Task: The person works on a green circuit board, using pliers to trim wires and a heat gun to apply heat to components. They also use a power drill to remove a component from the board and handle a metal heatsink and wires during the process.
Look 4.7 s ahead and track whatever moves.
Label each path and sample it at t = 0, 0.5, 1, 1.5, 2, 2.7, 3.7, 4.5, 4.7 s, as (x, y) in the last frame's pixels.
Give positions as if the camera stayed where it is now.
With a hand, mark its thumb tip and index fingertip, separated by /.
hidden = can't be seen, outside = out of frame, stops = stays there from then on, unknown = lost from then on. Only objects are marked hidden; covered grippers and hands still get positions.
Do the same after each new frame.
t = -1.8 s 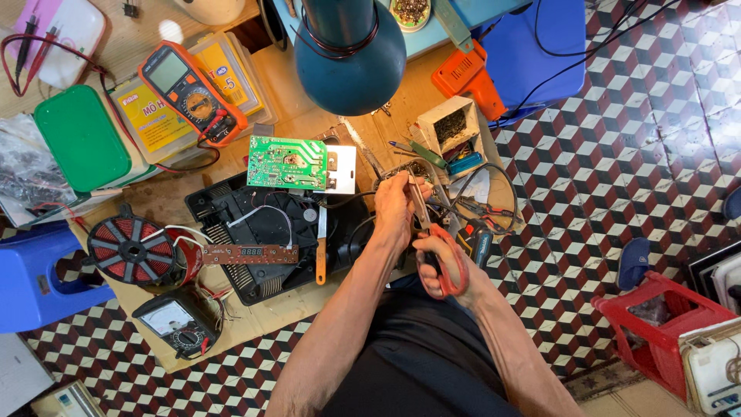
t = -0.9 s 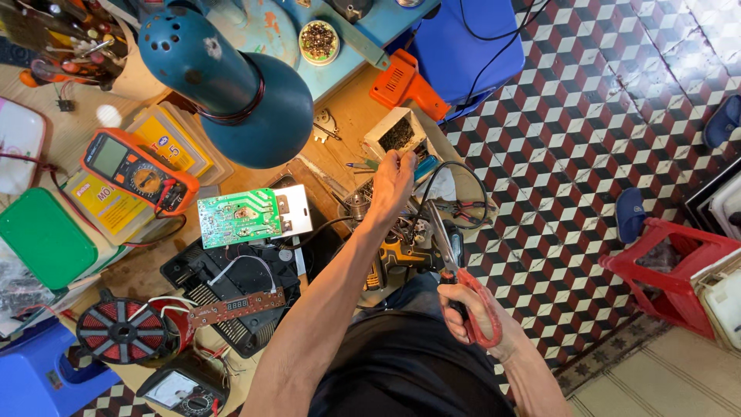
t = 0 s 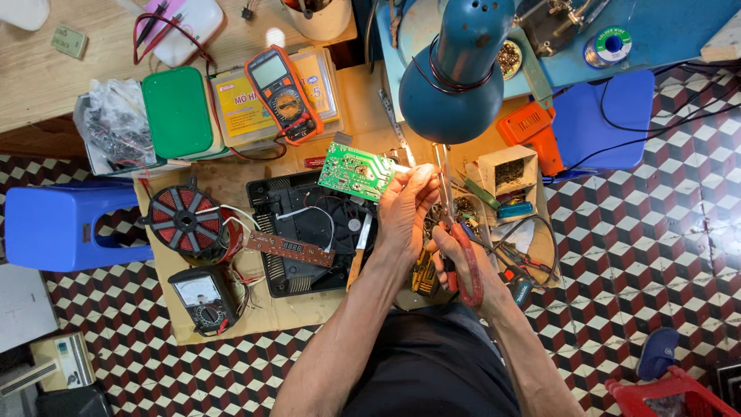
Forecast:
red-handled scissors: (456, 235) (453, 225) (452, 223) (462, 231) (525, 253) (462, 234) (474, 234) (491, 216) (491, 216)
left hand: (421, 171)/(419, 172) (425, 171)/(425, 171) (426, 170)/(428, 168) (438, 177)/(440, 175) (516, 206)/(514, 208) (443, 179)/(442, 181) (420, 189)/(428, 200) (373, 220)/(383, 220) (348, 204)/(357, 201)
right hand: (440, 232)/(432, 248) (440, 221)/(434, 241) (438, 217)/(432, 238) (448, 225)/(442, 248) (518, 241)/(499, 254) (456, 226)/(438, 233) (469, 258)/(486, 256) (384, 236)/(384, 218) (380, 211)/(382, 195)

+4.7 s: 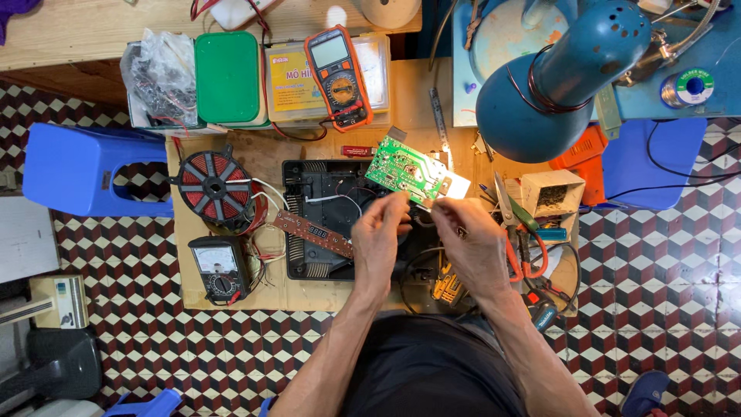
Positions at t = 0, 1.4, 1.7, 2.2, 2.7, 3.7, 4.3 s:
green circuit board with heatsink: (416, 175) (454, 183) (463, 182) (467, 178) (474, 174) stops
left hand: (399, 202)/(406, 200) (435, 178)/(432, 162) (445, 176)/(452, 164) (460, 184)/(451, 162) (466, 177)/(461, 157) (472, 177)/(464, 152) (478, 176)/(466, 157)
right hand: (434, 216)/(439, 200) (484, 191)/(491, 178) (497, 191)/(504, 179) (492, 188)/(502, 174) (494, 178)/(501, 162) (492, 175)/(501, 161) (488, 180)/(499, 165)

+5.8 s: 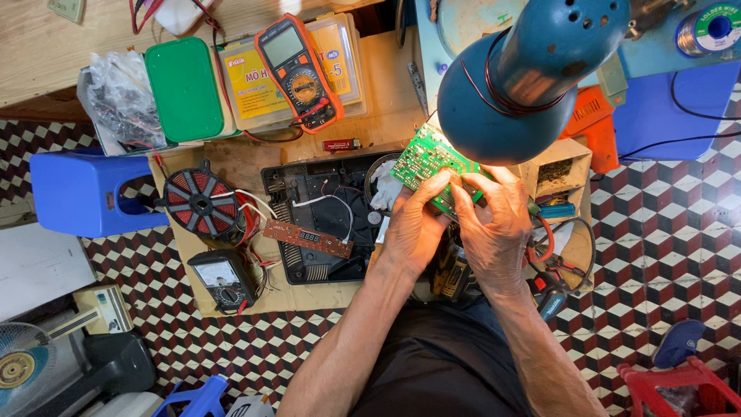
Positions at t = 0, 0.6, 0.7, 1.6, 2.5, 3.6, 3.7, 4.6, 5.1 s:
green circuit board with heatsink: (441, 173) (443, 173) (447, 174) (446, 169) (439, 179) (399, 223) (408, 227) (457, 262) (477, 263)
left hand: (438, 181)/(435, 162) (439, 178)/(433, 158) (439, 174)/(432, 157) (444, 165)/(431, 144) (433, 184)/(422, 166) (378, 224)/(378, 209) (387, 225)/(387, 209) (438, 312)/(437, 282) (429, 266)/(443, 257)
right hand: (455, 189)/(469, 174) (479, 186)/(488, 172) (506, 176)/(506, 166) (471, 169)/(465, 156) (450, 191)/(461, 178) (593, 81)/(591, 89) (600, 81)/(599, 88) (530, 241)/(513, 224) (537, 221)/(501, 206)

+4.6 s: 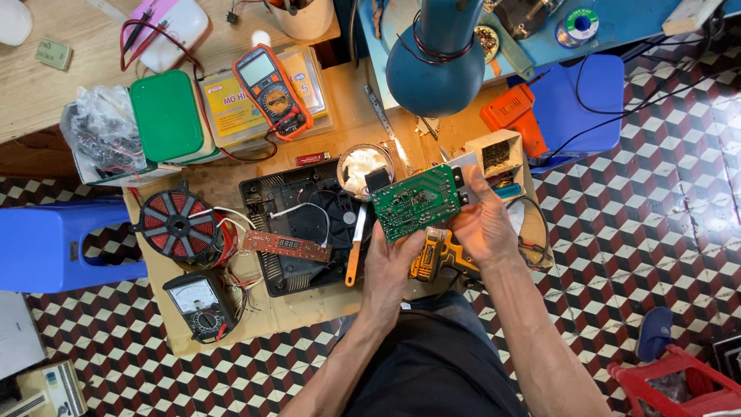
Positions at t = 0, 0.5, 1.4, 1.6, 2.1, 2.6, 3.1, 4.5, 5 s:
green circuit board with heatsink: (426, 199) (443, 203) (460, 193) (457, 186) (449, 179) (437, 180) (433, 178) (369, 176) (372, 172)
orange-handled knife: (355, 246) (355, 246) (355, 246) (355, 246) hidden hidden hidden (370, 252) (358, 280)
left hand: (418, 237)/(412, 217) (404, 202)/(414, 203) (436, 190)/(429, 175) (441, 185)/(428, 171) (431, 173)/(436, 176) (425, 170)/(430, 181) (422, 168)/(429, 176) (359, 185)/(369, 180) (361, 184)/(370, 181)
right hand: (478, 171)/(464, 167) (481, 159)/(453, 158) (471, 140)/(434, 132) (465, 132)/(427, 128) (457, 135)/(418, 136) (448, 132)/(421, 136) (457, 125)/(426, 132) (366, 287)/(361, 277) (365, 303)/(360, 291)

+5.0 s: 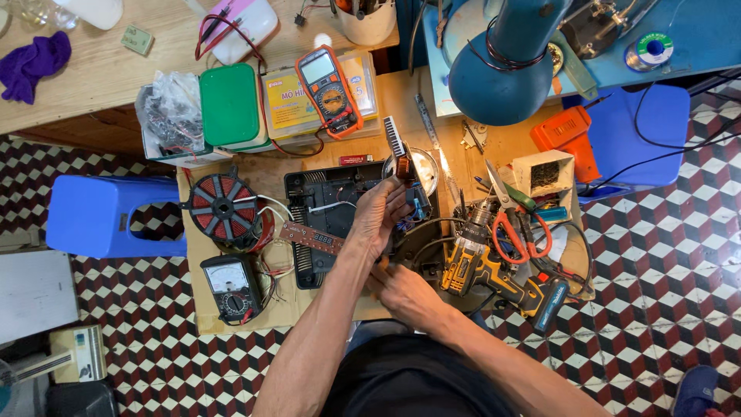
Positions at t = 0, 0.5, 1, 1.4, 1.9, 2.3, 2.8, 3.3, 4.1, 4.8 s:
green circuit board with heatsink: (405, 169) (424, 170) (426, 166) (426, 165) (428, 168) (431, 172) (428, 171) (431, 168) (433, 174) (414, 156)
orange-handled knife: (383, 264) (507, 203) (456, 168) (446, 162) (472, 163) (482, 194) (483, 187) (485, 182) (485, 182) (440, 182)
left hand: (394, 179)/(401, 178) (410, 175)/(420, 174) (405, 174)/(419, 171) (408, 173)/(419, 173) (412, 174)/(417, 174) (423, 175)/(403, 166) (421, 174)/(405, 165) (420, 167)/(405, 161) (419, 170)/(408, 179) (392, 168)/(397, 162)
right hand: (381, 298)/(377, 285) (533, 211)/(536, 192) (464, 176)/(470, 158) (449, 168)/(456, 151) (488, 168)/(489, 157) (511, 203)/(501, 191) (500, 201)/(491, 196) (506, 187)/(497, 189) (512, 181)/(506, 181) (455, 199)/(454, 188)

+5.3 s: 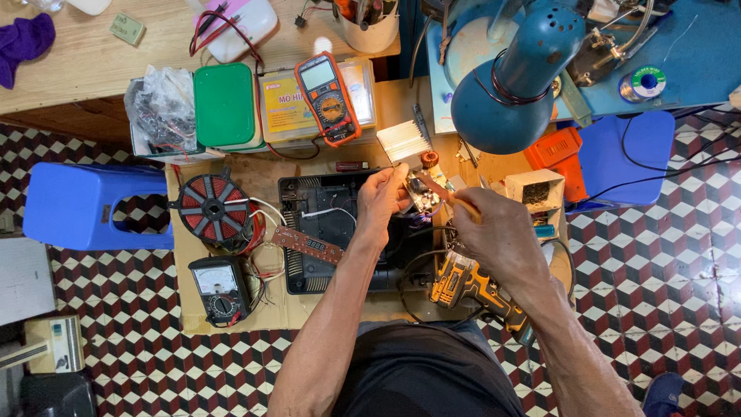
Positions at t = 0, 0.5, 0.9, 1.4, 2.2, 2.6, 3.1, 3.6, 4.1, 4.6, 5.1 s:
green circuit board with heatsink: (417, 170) (412, 173) (414, 186) (437, 196) (444, 173) (412, 142) (407, 130) (414, 139) (417, 156) (413, 171) (400, 186)
orange-handled knife: (449, 198) (500, 229) (493, 210) (489, 221) (527, 241) (486, 174) (472, 150) (446, 191) (420, 231) (406, 244) (401, 255)
left hand: (399, 167)/(398, 169) (392, 177)/(398, 175) (391, 196)/(394, 183) (411, 177)/(428, 181) (429, 169)/(428, 159) (396, 135)/(391, 125) (398, 131)/(388, 115) (379, 127)/(389, 108) (384, 148)/(397, 129) (374, 162)/(391, 155) (365, 184)/(377, 180)
right hand: (456, 208)/(455, 200) (515, 247)/(506, 227) (483, 219)/(469, 214) (455, 240)/(461, 228) (532, 257)/(528, 234) (497, 190)/(488, 179) (479, 157)/(474, 155) (445, 204)/(451, 187) (418, 223)/(411, 220) (410, 226)/(403, 230) (404, 232)/(398, 239)

